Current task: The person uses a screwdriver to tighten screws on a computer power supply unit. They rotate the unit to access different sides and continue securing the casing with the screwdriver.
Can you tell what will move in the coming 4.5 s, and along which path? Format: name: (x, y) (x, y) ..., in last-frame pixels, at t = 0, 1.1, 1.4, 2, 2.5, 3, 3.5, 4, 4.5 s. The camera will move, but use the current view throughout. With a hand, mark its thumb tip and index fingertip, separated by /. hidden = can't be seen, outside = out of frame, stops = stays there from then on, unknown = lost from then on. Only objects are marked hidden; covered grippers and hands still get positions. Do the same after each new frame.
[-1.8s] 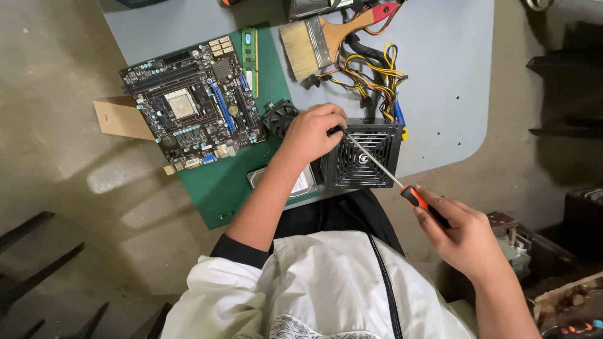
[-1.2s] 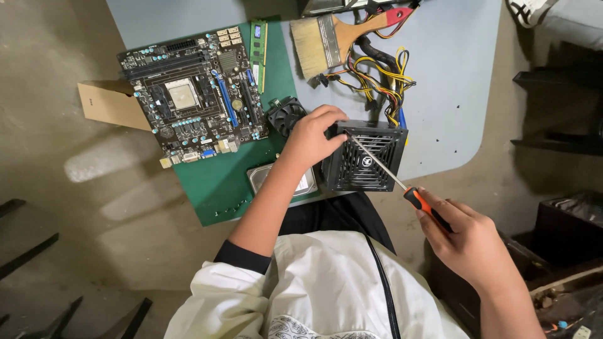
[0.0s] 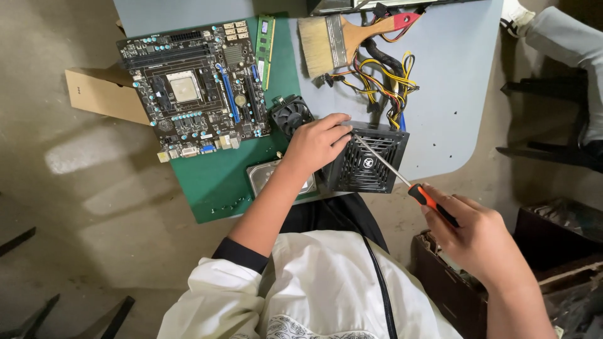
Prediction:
orange and black long screwdriver: (413, 188) (415, 176) (405, 170) (404, 167) (414, 165) (414, 159) (411, 160) (419, 172) (417, 171)
left hand: (348, 135)/(350, 129) (352, 136)/(354, 132) (353, 135)/(356, 131) (358, 139)/(362, 126) (368, 137)/(371, 136) (364, 133)/(366, 139) (365, 135)/(371, 132) (369, 137)/(383, 141) (365, 134)/(373, 137)
right hand: (430, 213)/(427, 188) (431, 214)/(435, 168) (446, 212)/(441, 187) (445, 207)/(459, 174) (469, 184)/(454, 163) (472, 164)/(452, 146) (450, 176)/(469, 143) (452, 189)/(473, 158) (438, 186)/(457, 159)

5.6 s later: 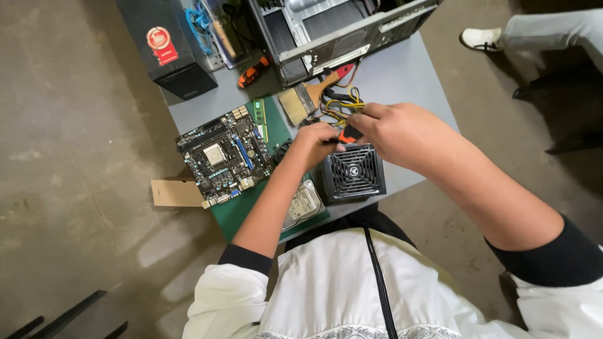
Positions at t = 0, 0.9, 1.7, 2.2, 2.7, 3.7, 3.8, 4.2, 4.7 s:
orange and black long screwdriver: (348, 135) (345, 139) (335, 146) (350, 148) (350, 145) (368, 148) (379, 151) (421, 159) (498, 220)
left hand: (345, 149)/(343, 140) (339, 146)/(340, 144) (337, 150)/(341, 141) (341, 169)/(329, 147) (339, 168)/(328, 146) (343, 167)/(331, 145) (342, 167)/(330, 145) (337, 169)/(325, 145) (382, 140)/(378, 134)
right hand: (356, 141)/(359, 125) (355, 145)/(356, 134) (339, 149)/(352, 139) (356, 153)/(357, 142) (362, 164)/(371, 119) (388, 138)/(407, 160) (398, 143)/(409, 151) (449, 163)/(454, 168) (498, 246)/(485, 236)

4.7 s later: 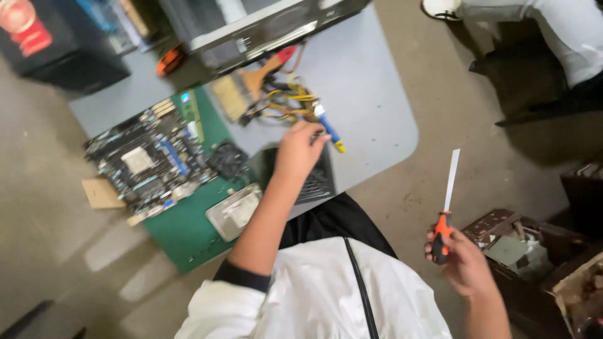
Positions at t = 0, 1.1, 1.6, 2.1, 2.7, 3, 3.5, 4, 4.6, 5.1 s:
orange and black long screwdriver: (446, 213) (491, 201) (456, 181) (348, 137) stops
left hand: (328, 137)/(324, 130) (372, 111)/(383, 108) (319, 141)/(312, 132) (323, 144)/(320, 134) (327, 141)/(327, 131) (327, 139)/(327, 134) (330, 139)/(325, 135) (325, 139)/(317, 137) (320, 139)/(316, 135) (325, 140)/(323, 137)
right hand: (444, 240)/(434, 228) (501, 214)/(490, 218) (445, 200)/(447, 198) (328, 158)/(337, 154) stops

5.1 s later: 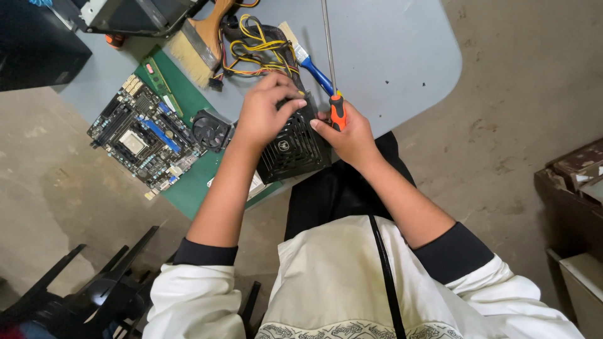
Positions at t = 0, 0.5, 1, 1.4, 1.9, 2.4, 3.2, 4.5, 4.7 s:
orange and black long screwdriver: (334, 89) (338, 89) (389, 132) (370, 163) (356, 178) (351, 175) (260, 163) (273, 153) (283, 147)
left hand: (305, 102)/(303, 98) (306, 101)/(304, 98) (279, 101)/(277, 96) (310, 126)/(295, 101) (307, 133)/(307, 134) (309, 131)/(308, 130) (311, 113)/(307, 109) (309, 104)/(313, 102) (313, 112)/(310, 108)
right hand: (314, 123)/(325, 116) (313, 121)/(328, 115) (401, 161)/(407, 139) (388, 192)/(381, 169) (370, 207)/(367, 179) (364, 203)/(360, 177) (307, 196)/(272, 171) (287, 156)/(293, 139) (273, 139)/(348, 132)

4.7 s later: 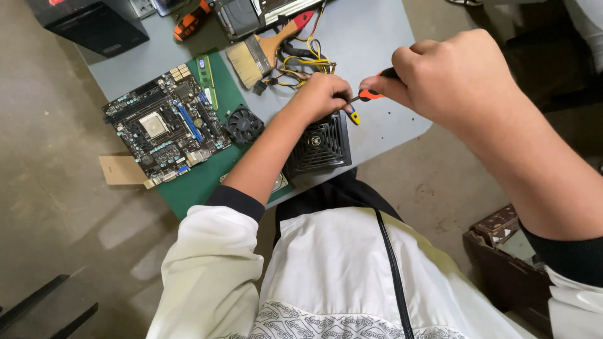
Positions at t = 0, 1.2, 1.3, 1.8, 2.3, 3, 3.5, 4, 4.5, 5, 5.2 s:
orange and black long screwdriver: (369, 93) (357, 77) (359, 86) (367, 92) (370, 96) (366, 92) (363, 95) (365, 99) (371, 102) (460, 192) (468, 214)
left hand: (349, 109)/(348, 105) (348, 104)/(348, 101) (347, 104)/(352, 105) (352, 108)/(354, 102) (349, 104)/(358, 108) (347, 102)/(355, 107) (359, 106)/(360, 109) (351, 108)/(359, 114) (349, 105)/(365, 113) (421, 163)/(424, 167) (415, 144)/(421, 142)
right hand: (364, 84)/(426, 78) (400, 88)/(373, 57) (402, 75)/(380, 62) (380, 96)/(429, 77) (397, 97)/(428, 78) (408, 85)/(400, 62) (376, 96)/(405, 71) (392, 105)/(402, 71) (386, 99)/(434, 99) (488, 225)/(476, 195) (480, 233)/(472, 236)

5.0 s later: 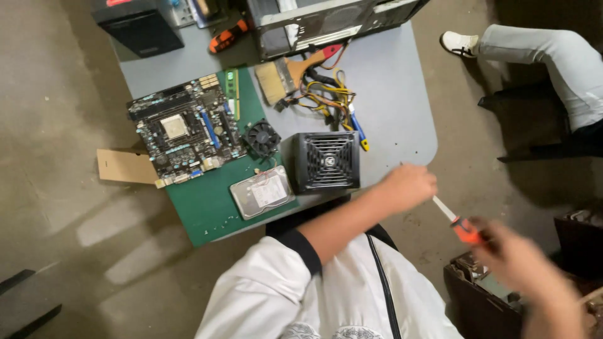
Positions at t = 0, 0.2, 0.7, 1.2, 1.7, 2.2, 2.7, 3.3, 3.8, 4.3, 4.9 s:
orange and black long screwdriver: (456, 221) (459, 243) (486, 255) (495, 255) (468, 239) (449, 244) (442, 245) (427, 235) (419, 233) (416, 226) (412, 223)
small black screw: (396, 144) (396, 144) (400, 159) (405, 178) (411, 203) (376, 212) (372, 217) (361, 198) stops
left hand: (421, 190)/(423, 195) (416, 172)/(421, 171) (379, 150)/(384, 141) (382, 146)/(382, 142) (402, 208)/(398, 201) (377, 219)/(370, 201) (372, 223)/(369, 208) (361, 202)/(363, 200) (357, 194)/(361, 192) stops
right hand: (480, 254)/(470, 225) (470, 262)/(462, 264) (489, 266)/(487, 273) (500, 268)/(496, 271) (484, 251)/(477, 248) (465, 255)/(453, 251) (457, 259)/(452, 249) (440, 248)/(441, 240) (439, 255)/(435, 232) (433, 246)/(428, 227) (429, 241)/(423, 222)

